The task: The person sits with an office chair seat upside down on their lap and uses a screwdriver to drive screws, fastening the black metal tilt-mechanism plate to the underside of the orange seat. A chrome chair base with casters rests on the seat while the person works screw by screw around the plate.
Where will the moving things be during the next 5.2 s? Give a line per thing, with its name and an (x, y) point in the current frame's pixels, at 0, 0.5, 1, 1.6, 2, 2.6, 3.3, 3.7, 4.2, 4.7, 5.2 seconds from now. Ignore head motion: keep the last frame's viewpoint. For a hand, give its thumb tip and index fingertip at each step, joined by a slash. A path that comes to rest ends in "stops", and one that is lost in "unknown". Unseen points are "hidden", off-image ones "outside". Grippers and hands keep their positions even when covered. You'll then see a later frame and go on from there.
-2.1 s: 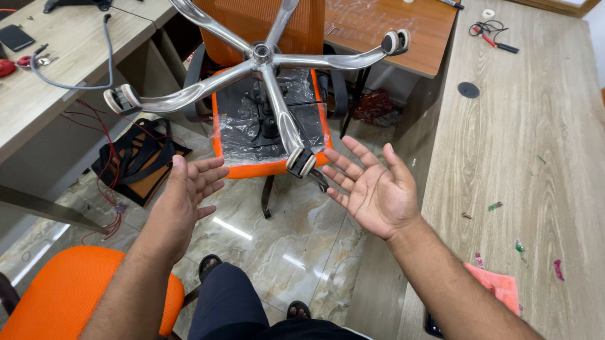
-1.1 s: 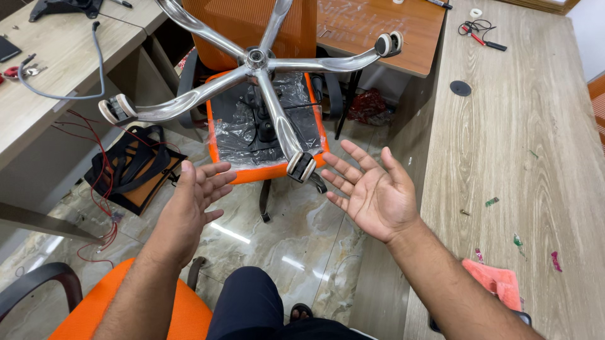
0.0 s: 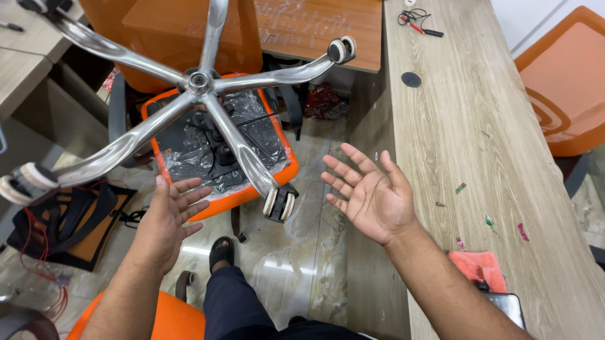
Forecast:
red and black screwdriver: hidden (509, 265) (509, 265) hidden hidden hidden (566, 203) (498, 161) (409, 140) (345, 145) (301, 158)
left hand: (159, 177)/(199, 182) (267, 136)/(276, 135) (322, 150)/(327, 151) (394, 183)/(394, 183) (412, 196)/(408, 194) (418, 198)/(413, 196) (421, 199)/(415, 198) (398, 191)/(391, 184) (323, 190)/(319, 173) (315, 188)/(309, 186) (267, 168)/(271, 176)
right hand: (386, 151)/(341, 148) (402, 147)/(365, 138) (434, 174)/(403, 159) (494, 235)/(492, 234) (497, 278)/(507, 265) (494, 273)/(509, 266) (547, 204)/(560, 200) (505, 161)/(517, 153) (442, 151)/(444, 148) (381, 156)/(384, 151) (333, 168)/(337, 162)

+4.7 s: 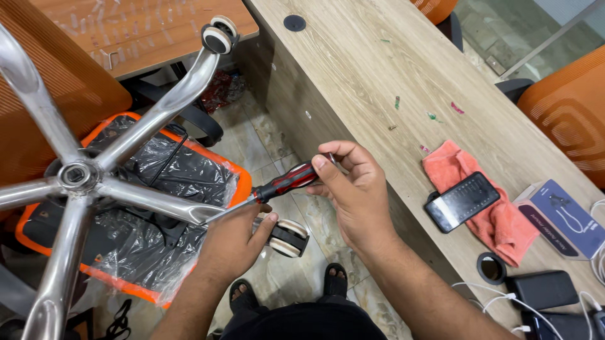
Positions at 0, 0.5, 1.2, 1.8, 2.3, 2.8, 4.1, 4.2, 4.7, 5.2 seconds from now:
red and black screwdriver: (279, 186) (236, 232) (240, 289) (244, 303) (254, 328) (252, 316) (217, 282) (207, 284) (155, 270) (152, 257)
orange chair seat with chrome wheeled base: (137, 208) (137, 208) (137, 208) (137, 208) (137, 208) (137, 208) (177, 225) (176, 222) (162, 200) (154, 199)
left hand: (273, 217)/(265, 213) (209, 223)/(219, 226) (167, 248)/(174, 258) (187, 266)/(187, 277) (202, 285)/(198, 288) (206, 289)/(196, 288) (212, 298)/(194, 286) (209, 296)/(191, 287) (177, 281)/(177, 272) (197, 281)/(171, 264)
right hand: (321, 160)/(321, 149) (279, 200)/(279, 187) (251, 315)/(237, 295) (260, 321)/(247, 306) (265, 323)/(257, 304) (266, 305)/(266, 287) (237, 272)/(233, 260) (228, 272)/(223, 257) (184, 246)/(182, 221) (174, 234)/(174, 223)

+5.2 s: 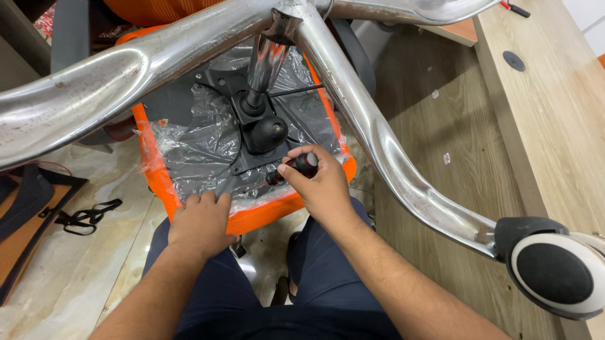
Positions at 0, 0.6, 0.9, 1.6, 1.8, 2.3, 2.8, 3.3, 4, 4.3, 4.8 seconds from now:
red and black screwdriver: (288, 170) (294, 165) (294, 155) (280, 162) (280, 161) (292, 158) (292, 156) (311, 164) (294, 176) (294, 176) (288, 181)
orange chair seat with chrome wheeled base: (248, 127) (242, 128) (243, 145) (240, 171) (240, 173) (240, 168) (240, 167) (238, 167) (234, 170) (238, 166) (248, 162)
left hand: (235, 241)/(223, 202) (224, 206)/(213, 208) (238, 225)/(230, 226) (256, 273)/(239, 271) (250, 272)/(221, 274) (250, 208)/(240, 193) (251, 212)/(249, 198) (249, 214)/(251, 203) (242, 213)/(257, 194) (241, 214)/(252, 204) (237, 217)/(240, 205)
right hand: (283, 169)/(290, 158) (288, 161)/(295, 150) (287, 150)/(294, 139) (276, 137)/(289, 130) (273, 148)/(295, 131) (293, 146)/(310, 125) (287, 144)/(300, 131) (322, 127)/(321, 132) (304, 140)/(287, 134) (304, 140)/(285, 141) (310, 141)/(293, 141)

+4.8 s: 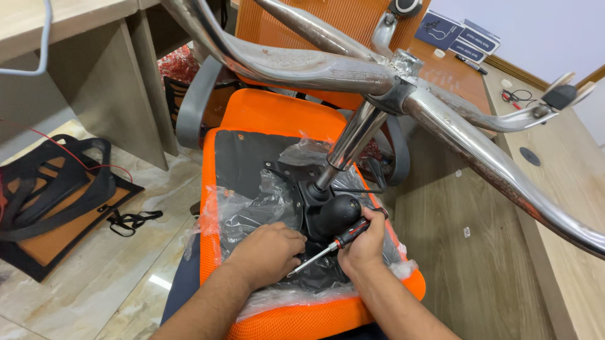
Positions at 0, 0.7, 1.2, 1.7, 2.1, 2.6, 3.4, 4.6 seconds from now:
red and black screwdriver: (342, 240) (375, 227) (368, 231) (406, 235) (416, 241) (414, 240) (393, 227) (388, 193)
orange chair seat with chrome wheeled base: (304, 217) (307, 225) (310, 227) (301, 235) (302, 236) (301, 238) (300, 234) (300, 228)
left hand: (295, 264)/(299, 254) (297, 270)/(289, 264) (297, 268)/(290, 254) (296, 252)/(295, 218) (287, 234)/(287, 218) (294, 268)/(295, 258) (292, 265)/(291, 253) (290, 262)/(287, 256)
right hand: (368, 208)/(352, 205) (403, 205)/(389, 205) (382, 203)/(373, 214) (443, 215)/(421, 221) (467, 231)/(432, 231) (448, 213)/(432, 226) (409, 195)/(404, 197) (324, 171)/(326, 164)

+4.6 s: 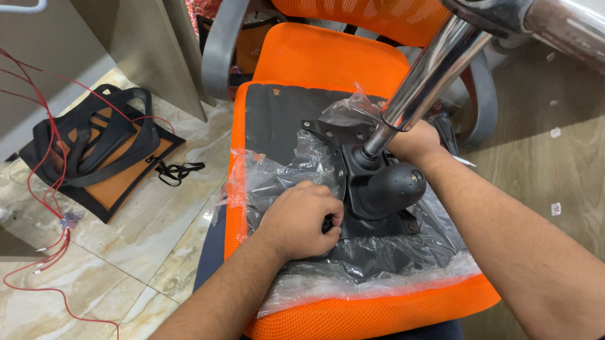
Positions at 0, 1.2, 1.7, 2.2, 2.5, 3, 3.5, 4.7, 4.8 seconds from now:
red and black screwdriver: (458, 159) (363, 221) (374, 220) (447, 180) (428, 186) (429, 187) (435, 191) (436, 217) (437, 216)
left hand: (333, 232)/(330, 226) (345, 212)/(352, 210) (343, 217)/(347, 204) (340, 233)/(343, 220) (339, 231)/(344, 223) (340, 232)/(342, 220) (343, 231)/(346, 218) (341, 238)/(348, 226) (340, 241)/(343, 229)
right hand: (378, 129)/(381, 120) (351, 219)/(355, 203) (360, 219)/(364, 201) (445, 195)/(453, 152) (440, 182)/(459, 147) (436, 183)/(459, 152) (444, 187)/(471, 156) (449, 206)/(479, 186) (452, 206)/(482, 185)

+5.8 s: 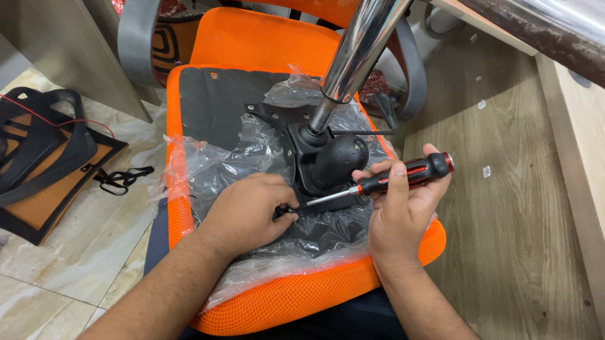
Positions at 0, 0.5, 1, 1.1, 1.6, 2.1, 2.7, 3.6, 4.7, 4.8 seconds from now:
red and black screwdriver: (383, 181) (373, 158) (360, 151) (359, 140) (363, 149) (359, 151) (337, 136) (348, 144) (352, 151) (357, 156)
right hand: (401, 168)/(425, 148) (367, 149)/(396, 112) (345, 144)/(385, 107) (345, 132)/(387, 95) (349, 142)/(394, 110) (343, 148)/(388, 114) (312, 145)/(333, 115) (315, 157)/(335, 139) (326, 163)/(347, 149) (327, 167)/(350, 146)

